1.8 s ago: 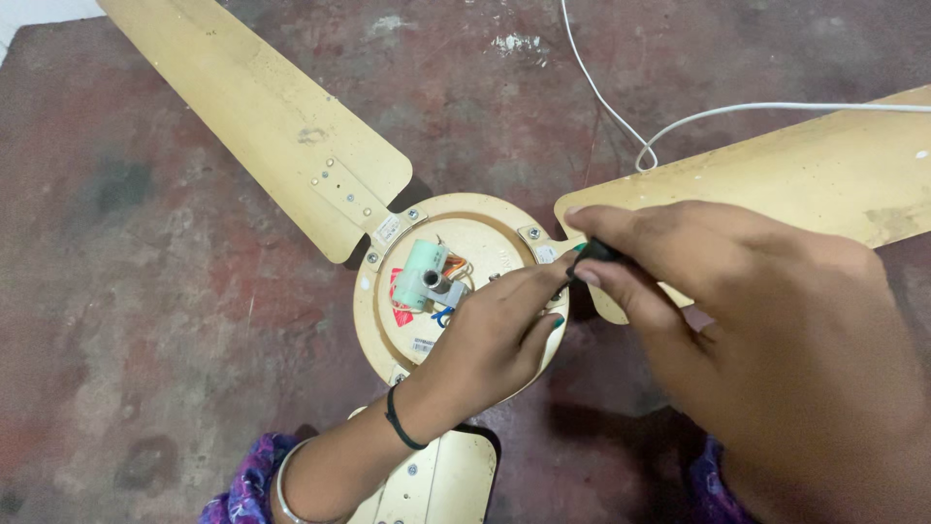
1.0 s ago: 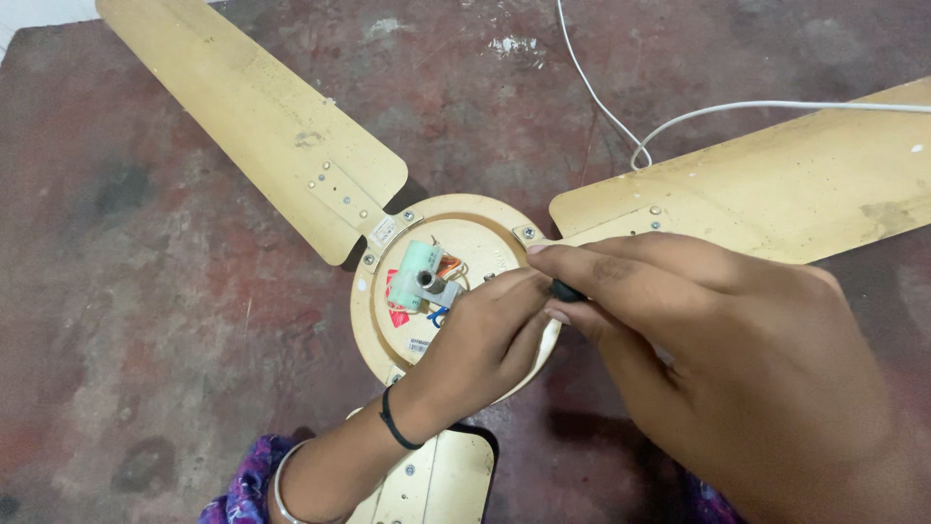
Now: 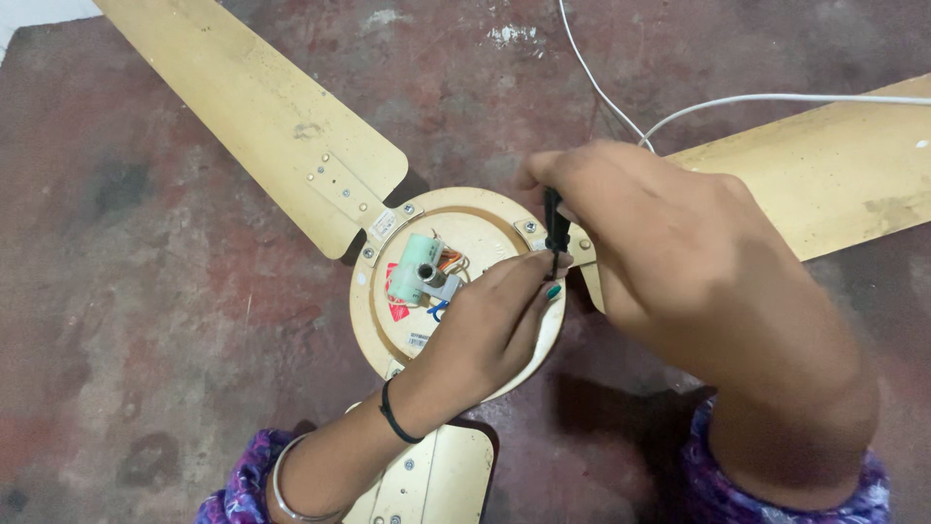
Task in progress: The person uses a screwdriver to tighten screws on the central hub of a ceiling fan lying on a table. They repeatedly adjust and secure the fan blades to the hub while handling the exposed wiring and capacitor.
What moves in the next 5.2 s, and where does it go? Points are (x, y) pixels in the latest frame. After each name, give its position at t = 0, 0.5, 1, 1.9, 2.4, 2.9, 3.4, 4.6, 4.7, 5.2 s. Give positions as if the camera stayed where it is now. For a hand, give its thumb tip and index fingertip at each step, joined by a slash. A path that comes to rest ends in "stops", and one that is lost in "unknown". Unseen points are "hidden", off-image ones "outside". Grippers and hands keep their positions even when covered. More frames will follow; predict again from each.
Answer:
black-handled screwdriver: (556, 226) (549, 233) (569, 238) (539, 210) (566, 223) (595, 239) (556, 254) (540, 236) (537, 247) (565, 261)
left hand: (546, 292)/(554, 257) (548, 299)/(553, 266) (546, 294)/(560, 266) (554, 305)/(545, 265) (550, 313)/(549, 298) (523, 299)/(551, 225) (521, 300)/(553, 243) (530, 298)/(556, 274) (533, 301)/(559, 277) (550, 297)/(567, 280)
right hand: (587, 205)/(558, 175) (583, 233)/(539, 192) (623, 232)/(543, 211) (507, 179)/(517, 191) (478, 240)/(521, 289) (608, 181)/(595, 185) (563, 176)/(539, 196) (529, 244)/(538, 211) (537, 253)/(529, 218) (606, 264)/(545, 240)

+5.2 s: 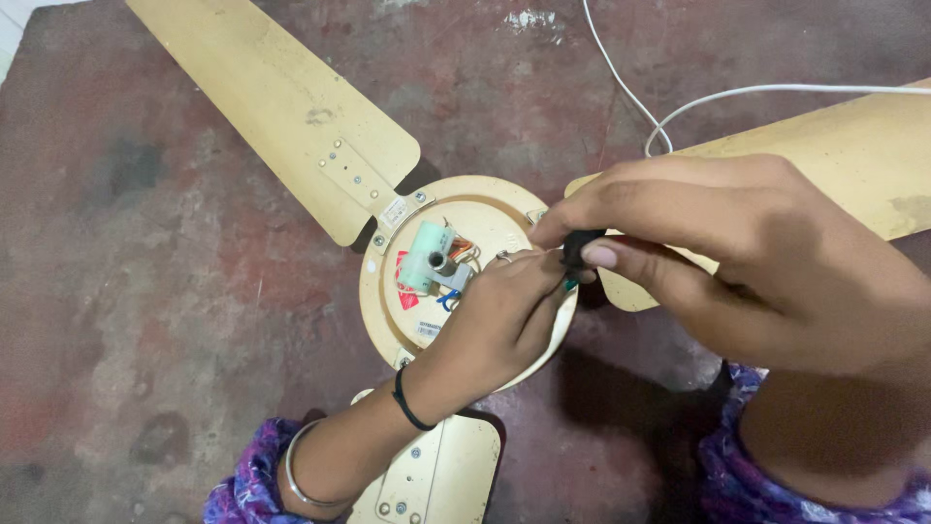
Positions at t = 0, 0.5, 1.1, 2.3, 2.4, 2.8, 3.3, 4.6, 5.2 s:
black-handled screwdriver: (580, 247) (593, 243) (588, 277) (602, 232) (604, 226) (579, 245) (588, 224) hidden (640, 239)
left hand: (562, 285)/(580, 268) (564, 294)/(582, 274) (557, 306)/(581, 278) (570, 267)/(577, 250) (571, 276)/(583, 261) (572, 279)/(573, 272) (567, 281)/(579, 263) (555, 303)/(594, 250) (565, 323)/(606, 259)
right hand: (623, 252)/(561, 225) (642, 283)/(585, 257) (603, 329)/(607, 228) (523, 209)/(569, 208) (577, 241)/(561, 191) (603, 226)/(582, 201) (545, 196)/(635, 237) (594, 268)/(552, 233) (685, 212)/(671, 184)

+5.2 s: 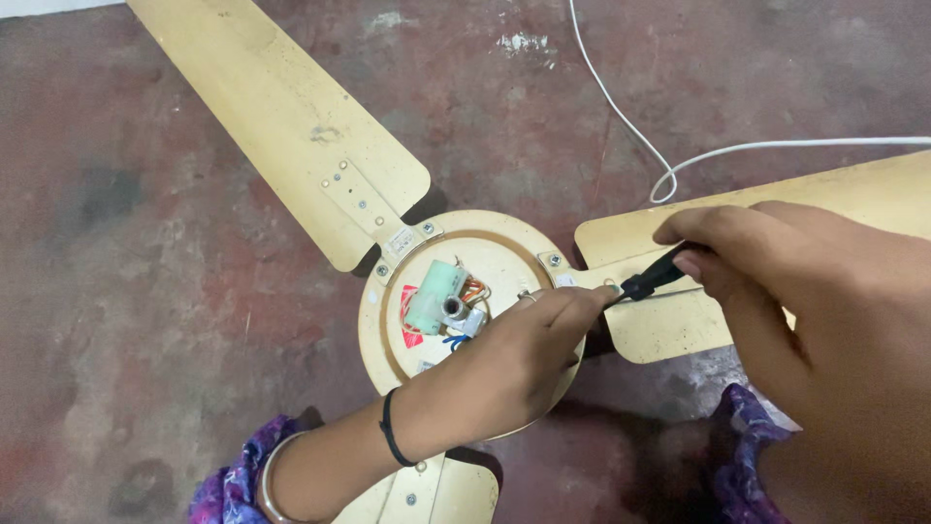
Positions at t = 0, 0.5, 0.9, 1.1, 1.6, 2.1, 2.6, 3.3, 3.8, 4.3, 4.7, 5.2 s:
black-handled screwdriver: (650, 277) (616, 305) (623, 314) (628, 322) (630, 325) (666, 283) (625, 312) (615, 313) (624, 272) (631, 286) (637, 297) (637, 335)
left hand: (571, 357)/(612, 293) (575, 359)/(604, 293) (583, 328)/(589, 312) (587, 340)/(597, 318) (562, 328)/(585, 310) (569, 331)/(594, 305) (570, 332)/(596, 303) (577, 331)/(591, 304) (589, 354)/(599, 255) (566, 344)/(611, 326) (583, 348)/(599, 311) (561, 346)/(606, 312)
right hand: (697, 251)/(680, 222) (740, 349)/(636, 289) (673, 365)/(600, 313) (624, 357)/(637, 297) (676, 392)/(586, 357) (660, 334)/(623, 287) (673, 307)/(608, 250) (674, 306)/(607, 269) (605, 222)/(682, 243) (647, 361)/(567, 308) (599, 276)/(716, 312) (668, 414)/(574, 320)

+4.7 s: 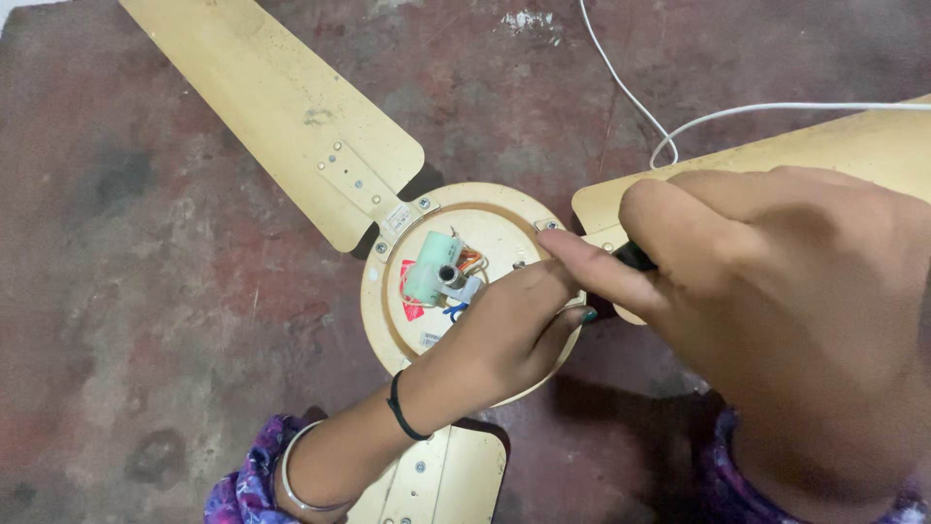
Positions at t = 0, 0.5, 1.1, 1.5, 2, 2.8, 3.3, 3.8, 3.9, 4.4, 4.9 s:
black-handled screwdriver: (630, 258) (628, 291) (590, 278) (622, 250) (577, 279) (452, 374) (450, 381) (454, 367) (453, 360) (484, 341) (446, 327)
left hand: (578, 317)/(595, 281) (556, 316)/(601, 281) (563, 302)/(584, 283) (559, 302)/(590, 273) (572, 319)/(597, 261) (466, 341)/(477, 332) (463, 332)/(472, 325) (467, 333)/(480, 321) (464, 333)/(480, 321) (462, 337)/(473, 328) (460, 340)/(471, 333)
right hand: (593, 239)/(706, 270) (657, 370)/(565, 276) (592, 301)/(585, 257) (595, 268)/(630, 214) (575, 307)/(594, 256) (423, 399)/(445, 340) (441, 410)/(452, 366) (439, 400)/(453, 340) (440, 398)/(459, 337) (476, 366)/(522, 315) (457, 316)/(449, 265)

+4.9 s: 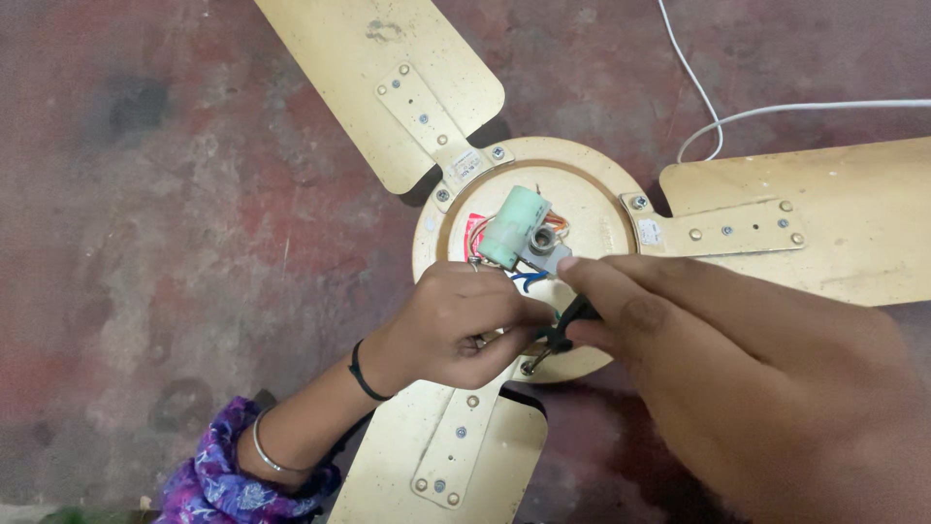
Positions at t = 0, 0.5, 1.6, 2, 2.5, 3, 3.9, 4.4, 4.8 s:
black-handled screwdriver: (567, 323) (529, 355) (582, 401) (575, 404) (576, 400) (577, 367) (566, 388) (561, 398) (659, 405)
left hand: (521, 328)/(538, 322) (516, 327)/(512, 326) (535, 319)/(546, 310) (538, 316)/(545, 310) (538, 316)/(546, 310) (531, 321)/(542, 312) (531, 325)/(542, 316) (533, 320)/(545, 314) (535, 315)/(546, 311)
right hand: (581, 311)/(577, 249) (579, 363)/(512, 305) (539, 415)/(608, 368) (549, 428)/(599, 368) (551, 426)/(596, 370) (541, 383)/(579, 334) (571, 434)/(542, 391) (586, 461)/(597, 412) (679, 427)/(692, 390)

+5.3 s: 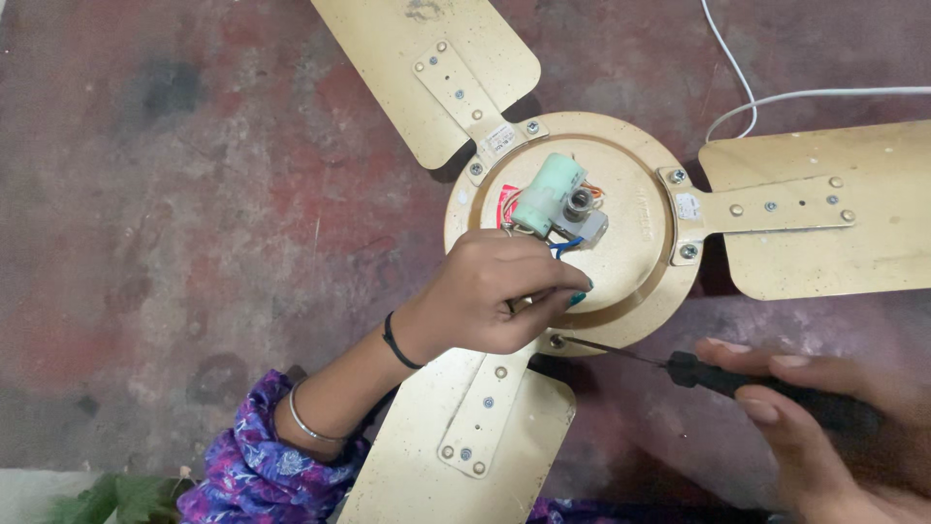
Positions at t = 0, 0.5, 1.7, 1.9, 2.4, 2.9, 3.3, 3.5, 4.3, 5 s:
black-handled screwdriver: (713, 377) (664, 389) (524, 369) (541, 300) (579, 359) (587, 361) (610, 370) (633, 361) (628, 375) (582, 370)
left hand: (563, 293)/(578, 289) (562, 298)/(574, 291) (554, 340)/(560, 301) (538, 330)/(564, 288) (555, 313)/(574, 299) (546, 365)/(551, 343) (556, 350)/(554, 333) (530, 362)/(544, 340) (544, 359)/(556, 343) (541, 359)/(545, 340)
right hand: (763, 413)/(788, 385) (656, 395)/(664, 382) (489, 389)/(493, 332) (551, 326)/(543, 259) (594, 458)/(554, 368) (611, 433)/(555, 367) (595, 410)/(567, 318) (541, 358)/(540, 272) (637, 439)/(566, 370) (608, 466)/(576, 376)

